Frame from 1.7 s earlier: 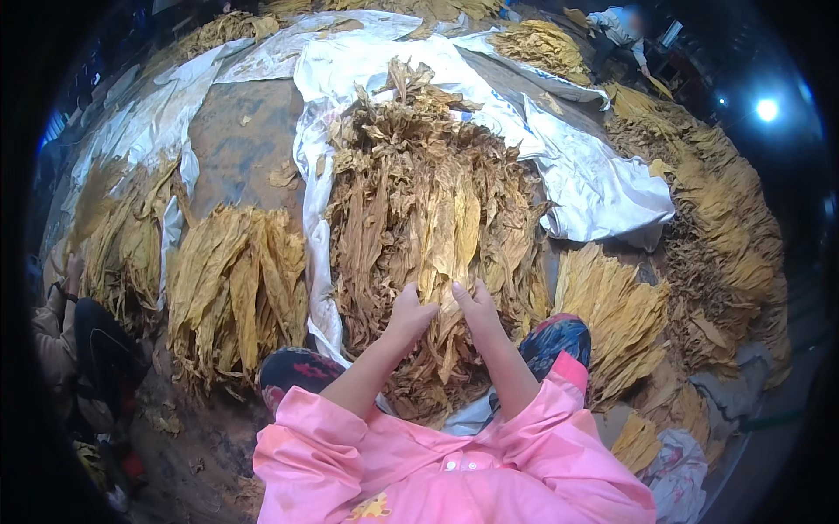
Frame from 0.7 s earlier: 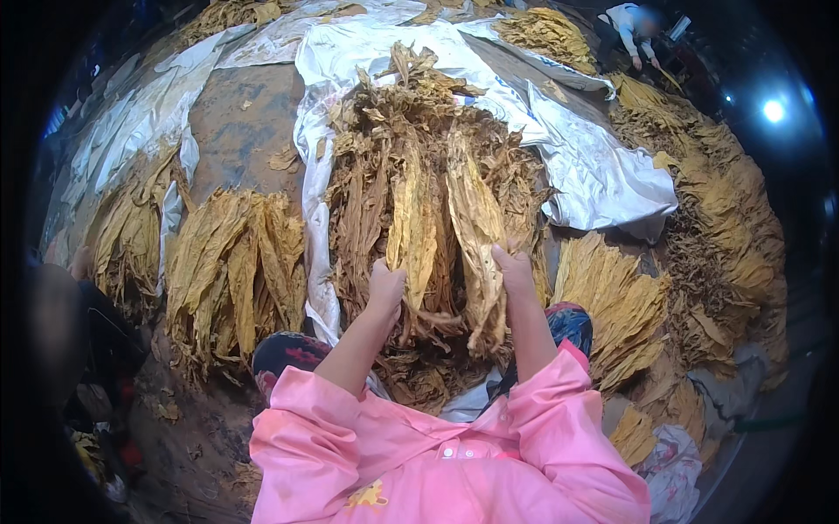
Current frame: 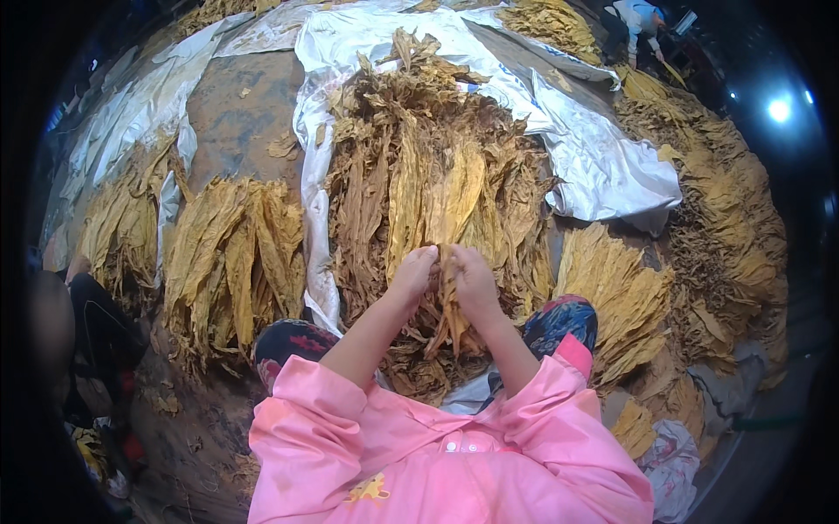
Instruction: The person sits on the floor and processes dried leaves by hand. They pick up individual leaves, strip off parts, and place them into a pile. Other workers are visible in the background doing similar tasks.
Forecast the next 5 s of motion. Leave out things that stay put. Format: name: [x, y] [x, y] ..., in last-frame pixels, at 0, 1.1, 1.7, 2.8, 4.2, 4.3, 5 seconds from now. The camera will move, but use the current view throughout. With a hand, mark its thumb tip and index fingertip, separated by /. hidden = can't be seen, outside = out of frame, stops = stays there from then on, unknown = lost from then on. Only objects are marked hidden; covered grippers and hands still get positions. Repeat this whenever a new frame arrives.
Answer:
broad golden dried tobacco leaf: [452, 229] [458, 238] [461, 245] [424, 225] [358, 238] [353, 243] [426, 268]
yellow dried tobacco leaf with curved stem: [465, 216] [476, 225] [479, 228] [471, 230] stops
left hand: [432, 249]/[441, 252] [435, 264]/[430, 264] [449, 265]/[441, 258] [420, 240]/[417, 227] [337, 176]/[340, 169] [343, 181]/[347, 172] [454, 261]/[448, 271]
right hand: [454, 263]/[451, 247] [473, 253]/[470, 247] [481, 250]/[477, 246] [457, 286]/[472, 275] [425, 351]/[417, 331] [425, 339]/[421, 316] [432, 200]/[425, 199]

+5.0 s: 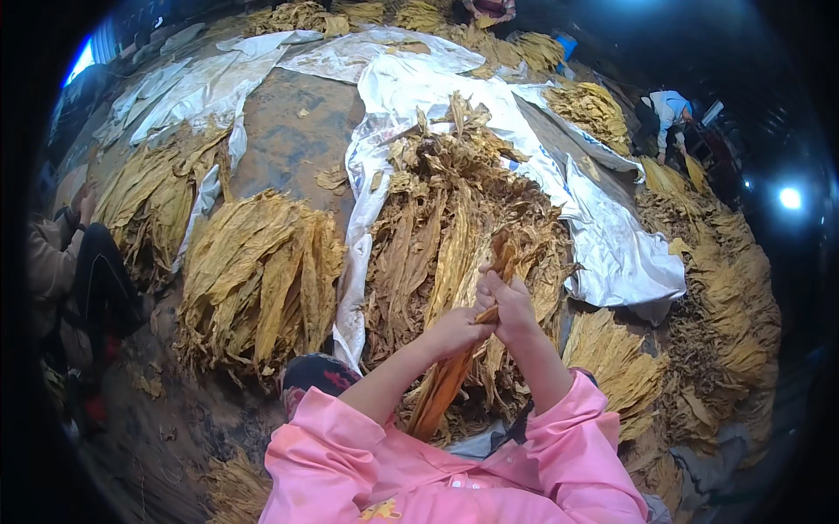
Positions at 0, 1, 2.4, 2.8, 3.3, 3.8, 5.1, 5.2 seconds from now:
broad golden dried tobacco leaf: [472, 327] [435, 299] [426, 286] [441, 288] [452, 301] [460, 304] [467, 309] [467, 309]
left hand: [496, 326]/[487, 334] [419, 244]/[413, 240] [429, 286]/[435, 283] [432, 288]/[439, 284] [442, 294]/[452, 298] [445, 292]/[457, 296] [454, 301]/[459, 296] [453, 301]/[457, 297]
right hand: [491, 271]/[483, 269] [456, 339]/[452, 327] [444, 327]/[446, 304] [464, 321]/[466, 303] [469, 318]/[469, 310] [475, 317]/[470, 310] [493, 309]/[486, 305] [492, 309]/[486, 307]

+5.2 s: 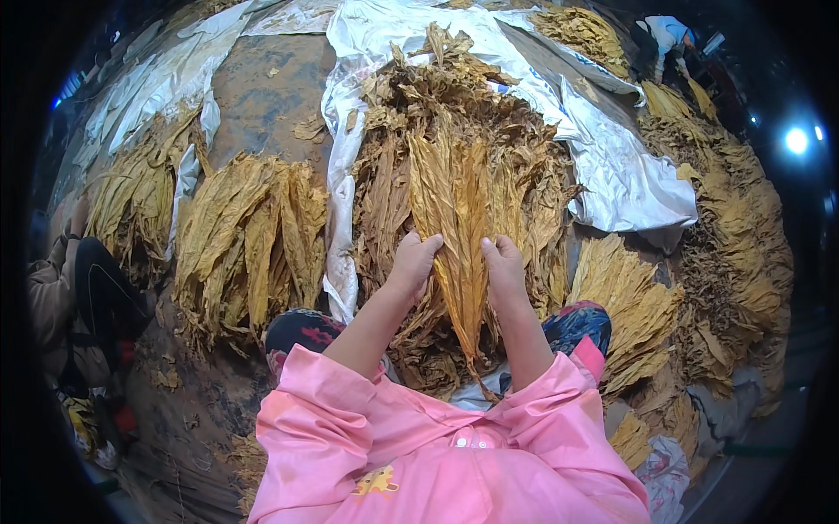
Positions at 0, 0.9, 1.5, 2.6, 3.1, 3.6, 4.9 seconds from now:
broad golden dried tobacco leaf: [456, 242] [434, 244] [416, 244] [413, 220] [378, 221] [374, 221] [513, 178]
left hand: [439, 235]/[444, 230] [441, 218]/[437, 211] [400, 193]/[400, 189] [336, 170]/[341, 171] [341, 178]/[338, 178] [356, 182]/[347, 179] [389, 191]/[391, 198]
right hand: [485, 240]/[478, 238] [444, 249]/[449, 230] [452, 321]/[448, 323] [474, 293]/[477, 288] [481, 291]/[480, 290] [477, 291]/[477, 287] [500, 267]/[495, 282]

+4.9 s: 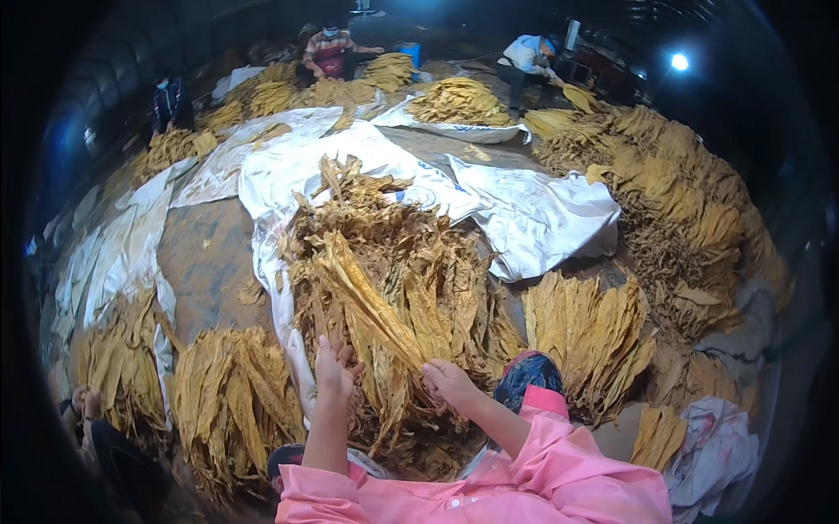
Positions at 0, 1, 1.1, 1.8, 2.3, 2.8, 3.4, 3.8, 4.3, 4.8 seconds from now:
broad golden dried tobacco leaf: [374, 310] [654, 351] [647, 352] [638, 355] [638, 359] [621, 354] stops
narrow pale dried tobacco leaf: hidden hidden hidden hidden [386, 337] [392, 329] [405, 342] [402, 359] stops
slender golden dried tobacco leaf: hidden hidden hidden hidden [381, 346] [387, 339] [401, 356] [390, 370] [394, 372] [396, 375]
left hand: [321, 336]/[329, 339] [343, 336]/[336, 335] [341, 335]/[335, 333] [343, 341]/[335, 338] [369, 350]/[353, 346] [387, 374]/[366, 352] [418, 381]/[394, 356] [390, 364]/[396, 360] [389, 364]/[386, 356] [388, 364]/[394, 362]
right hand: [426, 365]/[427, 378] [633, 378]/[627, 380] [626, 381]/[622, 384] [617, 389]/[613, 387] [602, 402]/[601, 400] [607, 390]/[619, 383] [409, 342]/[411, 324] [410, 347]/[405, 331] [418, 356]/[421, 343] [410, 366]/[409, 343]

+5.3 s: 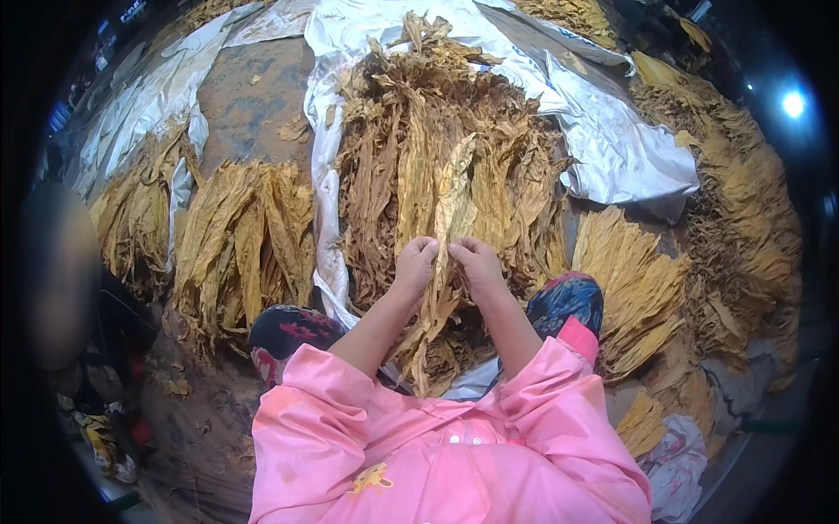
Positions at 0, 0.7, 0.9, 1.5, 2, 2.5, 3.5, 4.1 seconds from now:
narrow pale dried tobacco leaf: [451, 229] [463, 245] [471, 244] [539, 216] [409, 245] [439, 267] [402, 244] [381, 191]
slender golden dried tobacco leaf: [442, 249] [445, 258] [433, 258] [427, 217] [389, 272] stops
left hand: [433, 241]/[437, 244] [445, 235]/[452, 238] [438, 233]/[442, 230] [426, 232]/[412, 223] [420, 204]/[419, 201] [459, 241]/[463, 255] [347, 188]/[364, 186] [346, 183]/[325, 173]
right hand: [452, 245]/[452, 248] [470, 243]/[473, 245] [486, 240]/[490, 242] [548, 215]/[545, 216] [421, 262]/[412, 254] [445, 207]/[444, 197] [475, 156]/[484, 138] [431, 246]/[424, 243]

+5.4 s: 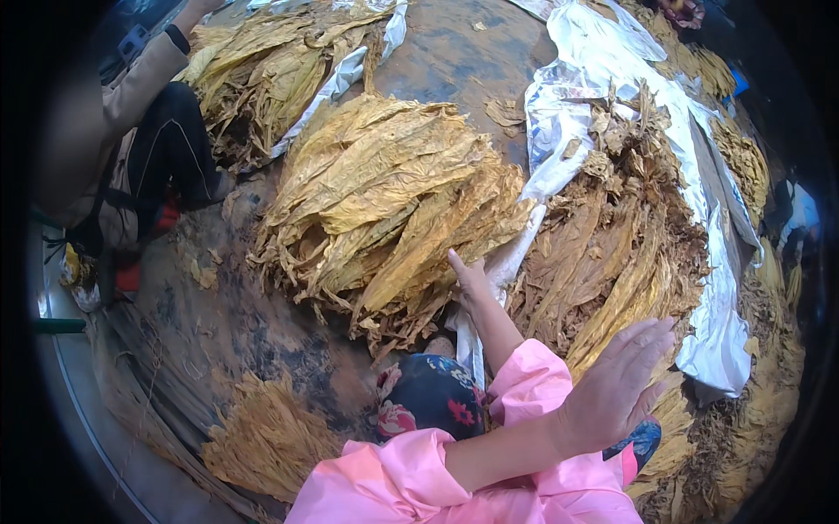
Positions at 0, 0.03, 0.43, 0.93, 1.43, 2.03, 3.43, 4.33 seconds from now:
narrow pale dried tobacco leaf: [496, 233] [494, 231] [486, 215] [490, 220] [488, 250] stops
slender golden dried tobacco leaf: [623, 301] [623, 301] [623, 301] [623, 301] [623, 301] [641, 353] [675, 389] [668, 378]
left hand: [662, 385]/[671, 330] [661, 382]/[669, 328] [638, 348]/[638, 295] [629, 340]/[626, 291] [624, 319]/[627, 281] [630, 334]/[628, 308] [621, 341]/[623, 328] [617, 336]/[621, 320]
right hand: [449, 251]/[468, 251] [448, 249]/[466, 249] [440, 231]/[455, 232] [452, 239]/[467, 232] [522, 326]/[528, 312] [589, 342]/[620, 339] [641, 332]/[630, 324] [644, 317]/[640, 304]

